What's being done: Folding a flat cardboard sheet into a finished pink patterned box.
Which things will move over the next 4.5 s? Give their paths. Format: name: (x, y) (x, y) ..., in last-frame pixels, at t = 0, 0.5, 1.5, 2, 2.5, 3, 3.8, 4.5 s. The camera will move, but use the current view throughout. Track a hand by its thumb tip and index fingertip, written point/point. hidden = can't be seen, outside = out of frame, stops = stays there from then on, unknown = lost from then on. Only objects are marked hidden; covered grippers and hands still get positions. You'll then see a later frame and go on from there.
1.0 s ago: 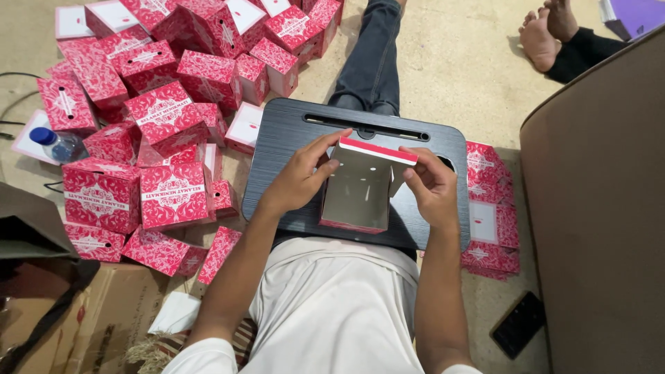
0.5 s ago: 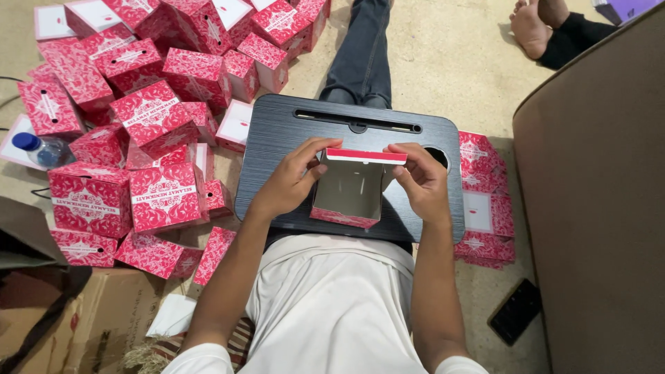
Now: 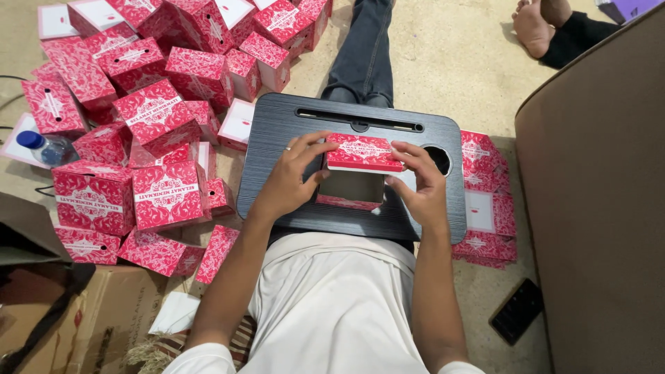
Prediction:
pink patterned cardboard box: (359, 171) (357, 174) (355, 166) (354, 163) (360, 166) (362, 168) (357, 159) (370, 207)
left hand: (332, 171)/(339, 146) (330, 173)/(332, 165) (321, 181)/(325, 173) (325, 187)/(320, 179) (327, 178)/(325, 173) (337, 190)/(321, 153) (329, 177)/(321, 171) (337, 214)/(332, 208)
right hand: (384, 178)/(392, 152) (387, 188)/(394, 168) (369, 204)/(378, 183) (373, 198)/(377, 181) (382, 205)/(385, 184) (389, 207)/(393, 184) (390, 185)/(391, 164) (489, 205)/(484, 196)

